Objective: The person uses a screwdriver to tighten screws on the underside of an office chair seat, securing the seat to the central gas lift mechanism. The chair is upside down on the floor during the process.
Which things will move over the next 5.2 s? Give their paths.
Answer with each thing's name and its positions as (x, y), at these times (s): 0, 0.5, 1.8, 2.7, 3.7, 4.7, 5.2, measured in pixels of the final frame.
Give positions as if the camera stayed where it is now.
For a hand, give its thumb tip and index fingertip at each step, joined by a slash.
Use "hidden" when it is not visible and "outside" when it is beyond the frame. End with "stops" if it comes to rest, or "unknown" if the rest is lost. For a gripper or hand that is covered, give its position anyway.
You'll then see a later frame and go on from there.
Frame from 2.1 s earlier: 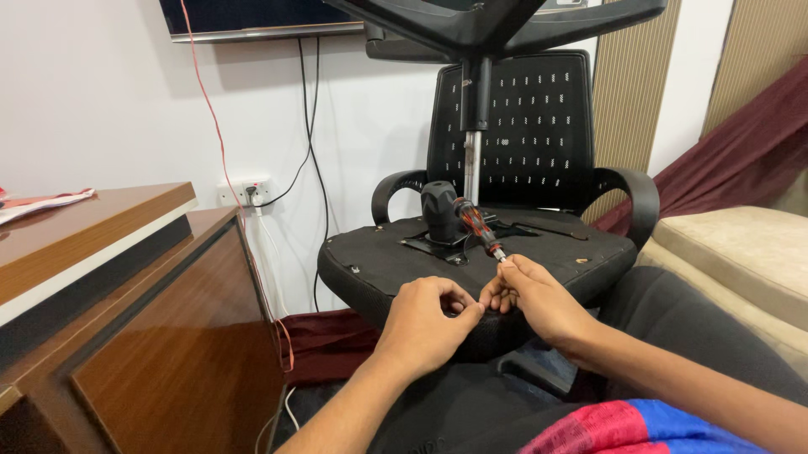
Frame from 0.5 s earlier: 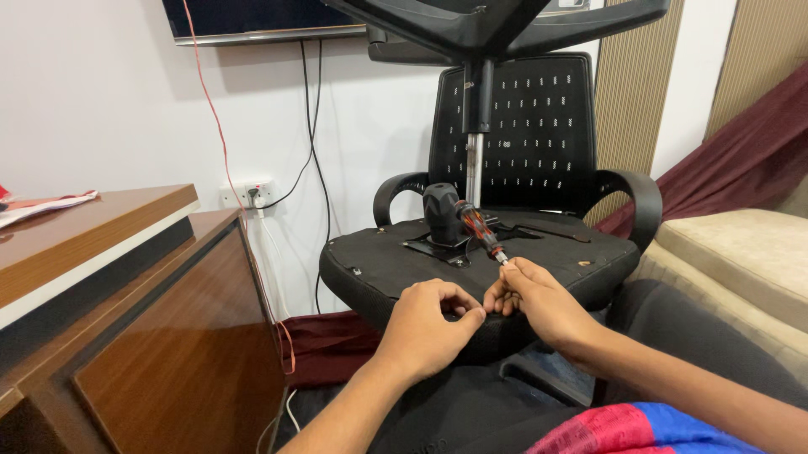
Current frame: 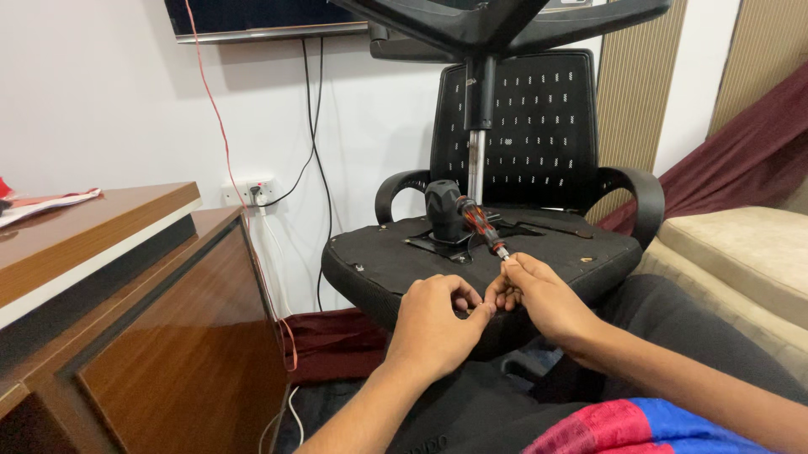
red and black screwdriver: (487, 233) (487, 236) (487, 236) (486, 236) (531, 234) (535, 224) (516, 210)
right hand: (507, 258)/(497, 280) (506, 258)/(495, 281) (506, 258)/(495, 280) (506, 258)/(495, 282) (505, 256)/(505, 267) (491, 259)/(491, 271) (487, 256)/(469, 249)

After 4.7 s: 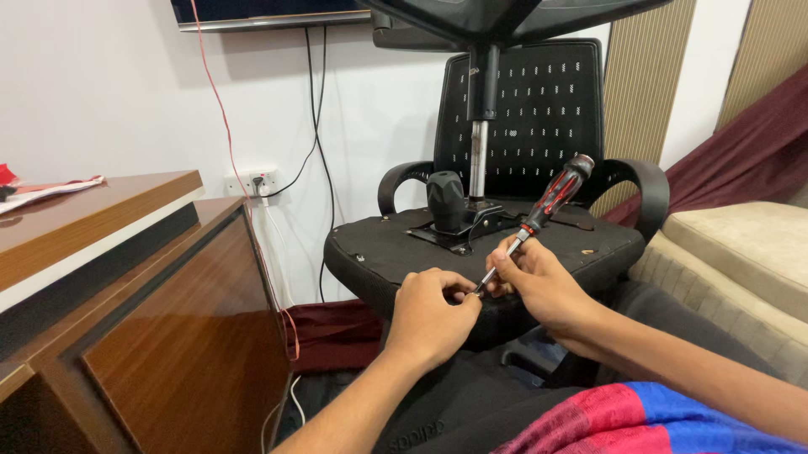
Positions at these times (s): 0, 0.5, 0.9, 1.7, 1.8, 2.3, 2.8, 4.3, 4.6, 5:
red and black screwdriver: (539, 216) (520, 201) (498, 197) (487, 197) (487, 198) (476, 200) (499, 196) (502, 223) (499, 222) (489, 223)
right hand: (494, 250)/(494, 263) (490, 248)/(472, 240) (482, 253)/(481, 253) (474, 254)/(468, 258) (472, 257)/(469, 266) (473, 259)/(470, 259) (484, 251)/(478, 253) (468, 284)/(499, 272) (467, 285)/(503, 274) (477, 287)/(498, 274)

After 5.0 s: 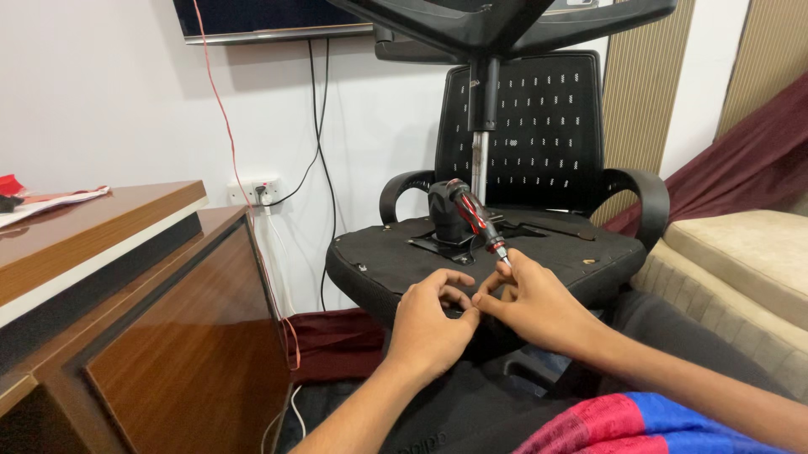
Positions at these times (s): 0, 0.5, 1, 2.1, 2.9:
red and black screwdriver: (489, 232) (492, 233) (493, 232) (493, 236) (529, 235)
left hand: (478, 307)/(467, 285) (477, 305)/(473, 281) (481, 307)/(484, 294) (481, 303)/(477, 302) (484, 305)/(482, 302)
right hand: (477, 296)/(498, 283) (483, 294)/(498, 289) (484, 290)/(496, 289) (487, 276)/(500, 289) (506, 249)/(501, 267)

